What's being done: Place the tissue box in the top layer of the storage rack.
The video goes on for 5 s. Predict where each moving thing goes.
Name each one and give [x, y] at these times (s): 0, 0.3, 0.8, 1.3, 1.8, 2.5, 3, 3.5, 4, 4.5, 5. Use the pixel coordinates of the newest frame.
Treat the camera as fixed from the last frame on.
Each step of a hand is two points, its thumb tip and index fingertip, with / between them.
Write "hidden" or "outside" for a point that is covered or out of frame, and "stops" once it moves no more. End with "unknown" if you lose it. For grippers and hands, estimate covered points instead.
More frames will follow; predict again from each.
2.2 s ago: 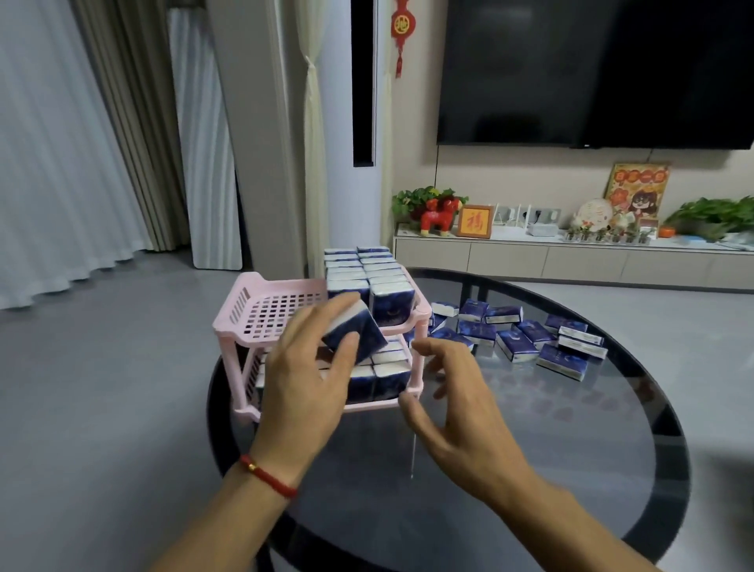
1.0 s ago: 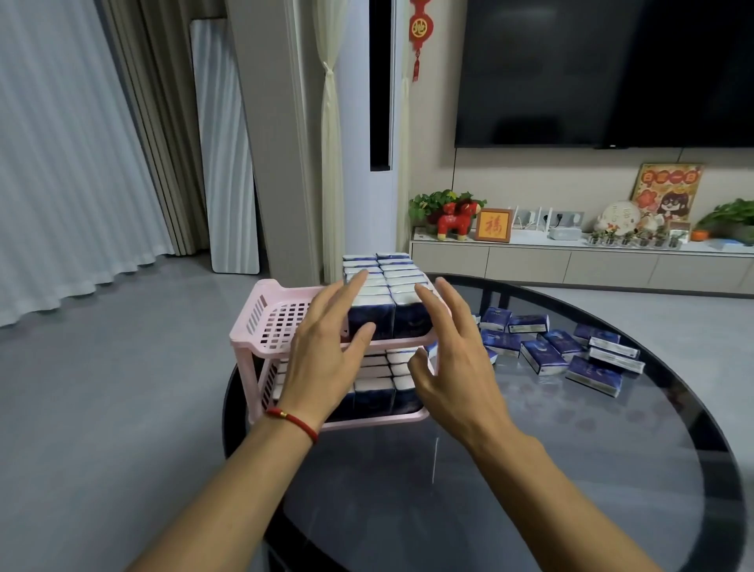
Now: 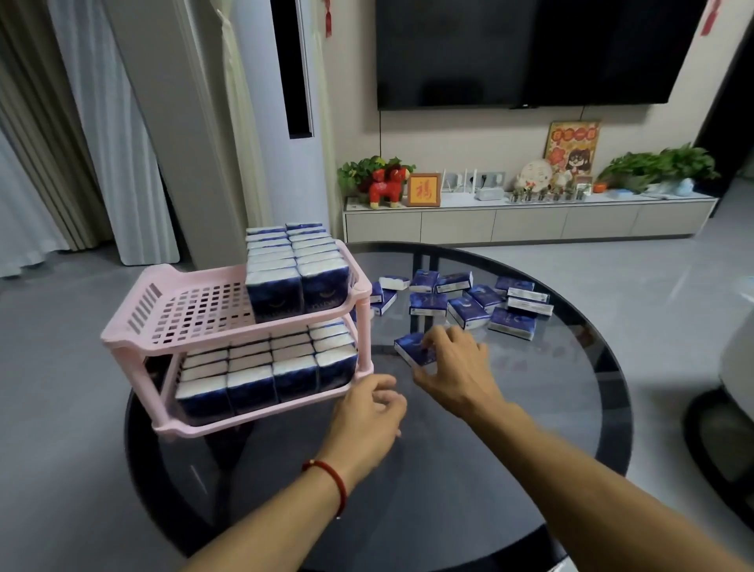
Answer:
blue tissue pack: [413, 349] [408, 389] [413, 379] [406, 396] [403, 399] [364, 419] [334, 411] [326, 418] [319, 428] [133, 255] [220, 247]
blue tissue pack: hidden hidden hidden hidden [423, 347] [427, 378] [387, 389] [351, 433] [339, 437] [169, 285] [231, 268]
blue tissue pack: [383, 302] [383, 302] [360, 314] [405, 348] [396, 384] stops
blue tissue pack: [394, 283] [394, 283] [417, 287] [444, 291] [455, 336] stops
left hand: [397, 392]/[396, 379] [401, 387]/[399, 381] [391, 398]/[379, 383] [392, 401]/[381, 382] [392, 398]/[383, 378] [360, 410]/[362, 378] [351, 403]/[350, 370] [337, 464]/[332, 396] [339, 461]/[327, 407] [164, 304]/[151, 249] [230, 275]/[222, 244]
right hand: [414, 364]/[425, 346] [418, 359]/[415, 351] [344, 304]/[339, 297] [398, 344]/[390, 334] [432, 327]/[427, 322] [411, 390]/[428, 378] [403, 374]/[380, 387] [333, 452]/[338, 386] [329, 456]/[329, 405] [348, 355]/[332, 346] [319, 403]/[306, 398]

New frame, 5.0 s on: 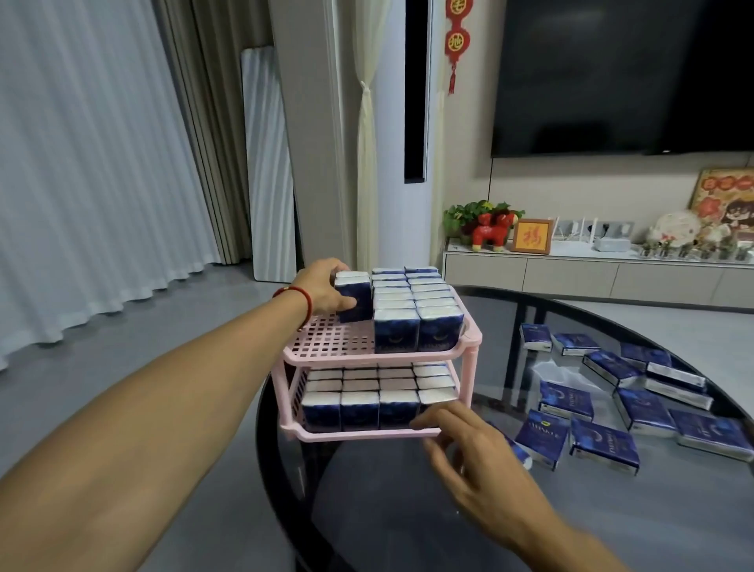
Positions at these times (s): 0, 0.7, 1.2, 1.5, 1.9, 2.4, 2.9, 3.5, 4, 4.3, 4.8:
blue tissue pack: [352, 283] [356, 281] [353, 282] [353, 284] [354, 281] [353, 284] [352, 308] stops
blue tissue pack: [353, 300] [356, 301] [354, 302] [352, 301] [355, 302] [354, 304] [357, 317] [352, 336] stops
blue tissue pack: [517, 453] [517, 453] hidden hidden hidden hidden [491, 452] [494, 464] [474, 461] [459, 458] [448, 456]
blue tissue pack: [542, 438] [542, 438] [542, 438] [542, 438] [542, 438] [542, 438] [542, 438] [542, 438] [542, 438] [535, 436] [499, 448]
left hand: [354, 306]/[351, 279] [357, 315]/[350, 270] [353, 315]/[344, 254] [350, 308]/[357, 280] [355, 312]/[348, 261] [357, 313]/[350, 257] [355, 324]/[354, 261] [465, 479]/[476, 426] [470, 478]/[460, 451] [466, 475]/[448, 446] [455, 469]/[460, 453]
right hand: [423, 438]/[411, 430] [434, 446]/[422, 439] [459, 452]/[442, 441] [459, 453]/[444, 441] [460, 454]/[442, 441] [464, 454]/[445, 442] [510, 442]/[498, 427] [511, 445]/[507, 454] [557, 439]/[562, 412] [537, 435]/[540, 434] [534, 428]/[507, 448]

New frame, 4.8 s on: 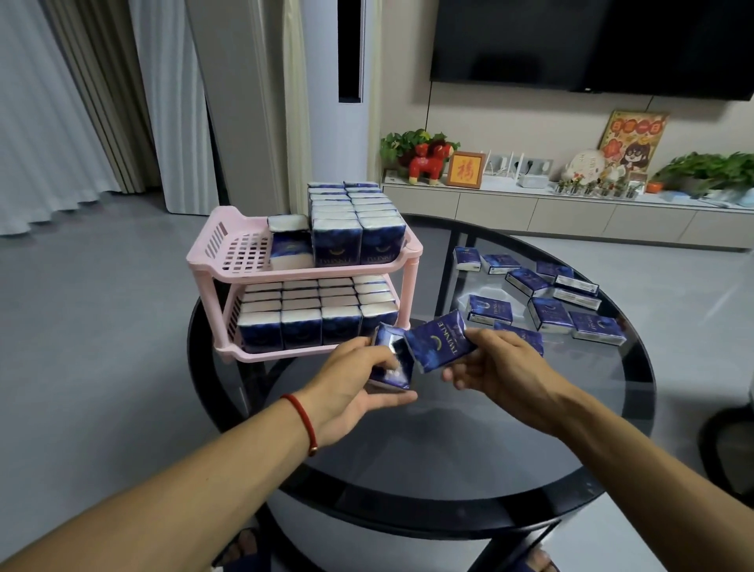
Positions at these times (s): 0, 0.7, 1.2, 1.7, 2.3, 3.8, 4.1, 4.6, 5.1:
blue tissue pack: [289, 225] [289, 225] [289, 225] [288, 223] [295, 198] [292, 195] [290, 193] hidden hidden
blue tissue pack: [291, 252] [291, 252] [291, 252] [291, 243] [293, 220] [293, 218] [292, 216] hidden hidden
blue tissue pack: [392, 357] [360, 362] [359, 352] [362, 359] [359, 353] [356, 355] [326, 302] [279, 171] [288, 195]
blue tissue pack: [439, 342] [363, 384] [360, 382] [364, 382] [360, 377] [360, 380] [340, 324] [281, 199] [290, 225]
left hand: [397, 370]/[402, 356] [381, 400]/[361, 358] [286, 336]/[299, 310] [292, 259]/[298, 213] [295, 232]/[301, 201] [290, 229]/[286, 177] [290, 226]/[293, 187] [298, 206]/[297, 207] [292, 250]/[274, 172]
right hand: [468, 329]/[443, 348] [374, 368]/[361, 333] [356, 373]/[363, 339] [357, 378]/[363, 349] [354, 374]/[362, 349] [350, 376]/[354, 341] [344, 322]/[345, 300] [276, 188]/[287, 170] [285, 215]/[292, 181]

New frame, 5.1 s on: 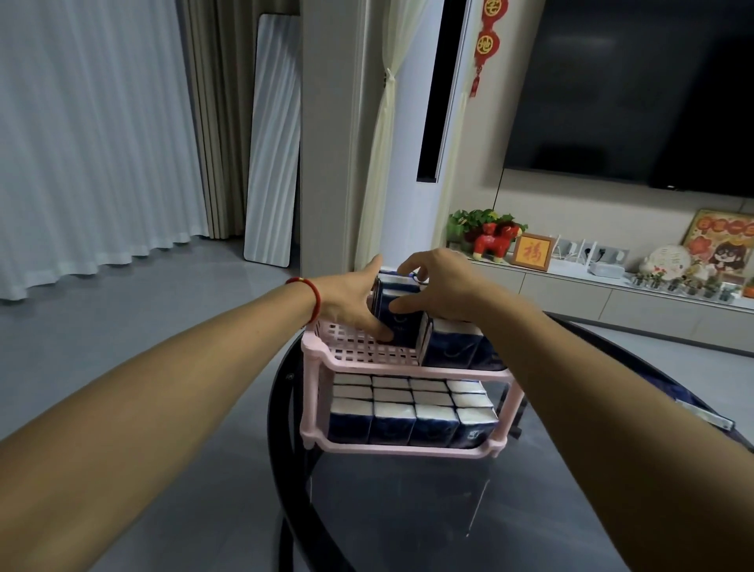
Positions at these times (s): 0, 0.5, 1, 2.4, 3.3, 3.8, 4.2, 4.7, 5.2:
blue tissue pack: hidden hidden hidden [594, 490] [528, 497] [506, 477] [486, 500] [433, 388] [407, 301]
blue tissue pack: [604, 436] [604, 436] [604, 436] [604, 436] [593, 497] [522, 517] [493, 541] [441, 429] [406, 333]
left hand: [392, 338]/[380, 256] [392, 345]/[392, 282] [396, 348]/[390, 279] [600, 507]/[577, 486] [521, 504]/[525, 461] [514, 506]/[512, 453] [486, 555]/[485, 489] [426, 433]/[435, 366] [400, 333]/[412, 291]
right hand: [391, 303]/[399, 268] [402, 311]/[393, 279] [454, 272]/[443, 257] [584, 521]/[596, 475] [587, 514]/[605, 488] [502, 536]/[522, 461] [494, 539]/[490, 481] [510, 455]/[511, 433] [488, 474]/[487, 461]

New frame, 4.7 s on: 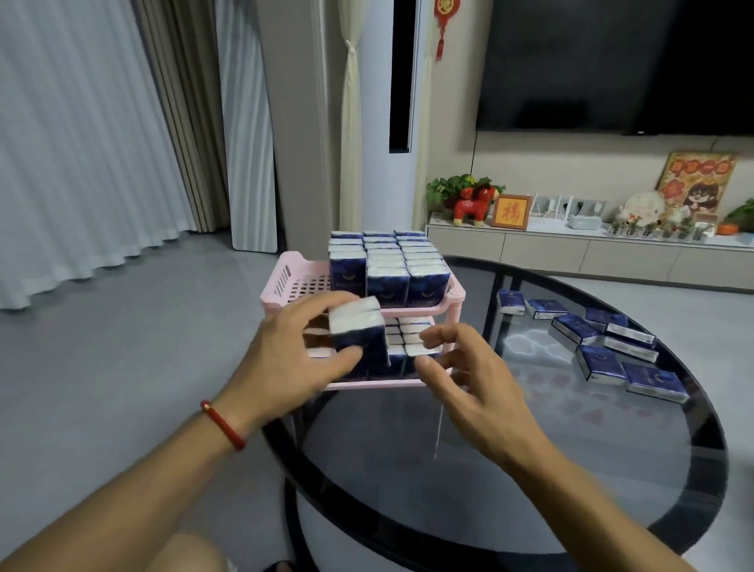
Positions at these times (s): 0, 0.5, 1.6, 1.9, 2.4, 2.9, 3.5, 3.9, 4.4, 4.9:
blue tissue pack: [353, 313] [348, 255] stops
blue tissue pack: [360, 342] [349, 282] [350, 285] [349, 286] [348, 279] [346, 271] stops
blue tissue pack: [655, 382] [655, 382] [655, 382] [655, 382] [655, 382] [644, 374] [581, 375] [419, 362] [346, 282] [348, 287]
left hand: [356, 351]/[359, 298] [346, 283]/[355, 248] [354, 303]/[350, 232] [353, 307]/[341, 226] [426, 300]/[444, 271] [496, 427]/[512, 408] [482, 400]/[494, 385] [425, 373]/[423, 310] [341, 283]/[344, 253] [348, 293]/[351, 263]
right hand: [422, 360]/[424, 344] [415, 381]/[412, 371] [408, 399]/[398, 384] [417, 399]/[405, 384] [489, 393]/[479, 377] [635, 398]/[662, 371] [562, 409]/[585, 358] [427, 411]/[418, 324] [409, 322]/[412, 262] [400, 319]/[399, 261]

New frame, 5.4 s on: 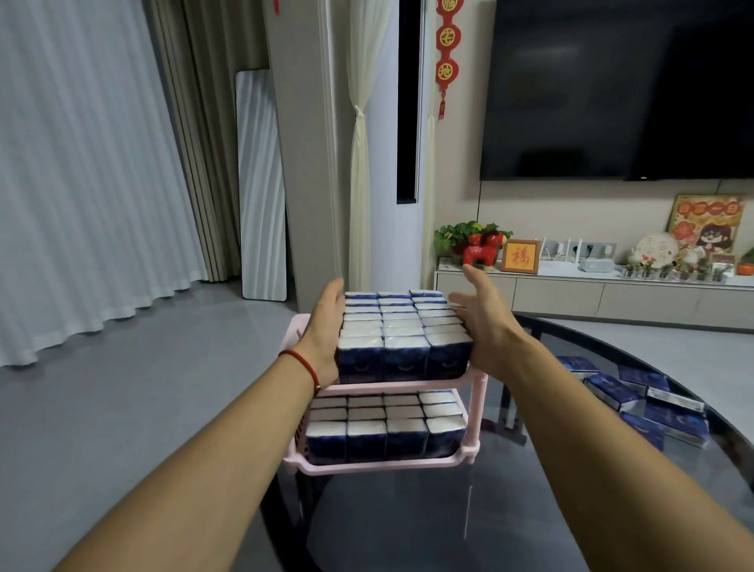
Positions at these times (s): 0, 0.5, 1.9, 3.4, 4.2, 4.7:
blue tissue pack: [643, 429] [643, 429] [576, 458] [503, 502] [452, 489] [299, 330]
blue tissue pack: [675, 400] [675, 400] [675, 400] [551, 524] [460, 534] [303, 363]
left hand: [351, 285]/[377, 298] [352, 283]/[379, 307] [546, 469]/[539, 452] [513, 506]/[517, 479] [460, 543]/[459, 476] [299, 371]/[299, 319]
right hand: [460, 268]/[437, 302] [445, 273]/[432, 299] [591, 478]/[587, 476] [548, 568]/[536, 474] [467, 538]/[453, 471] [431, 472]/[421, 443]

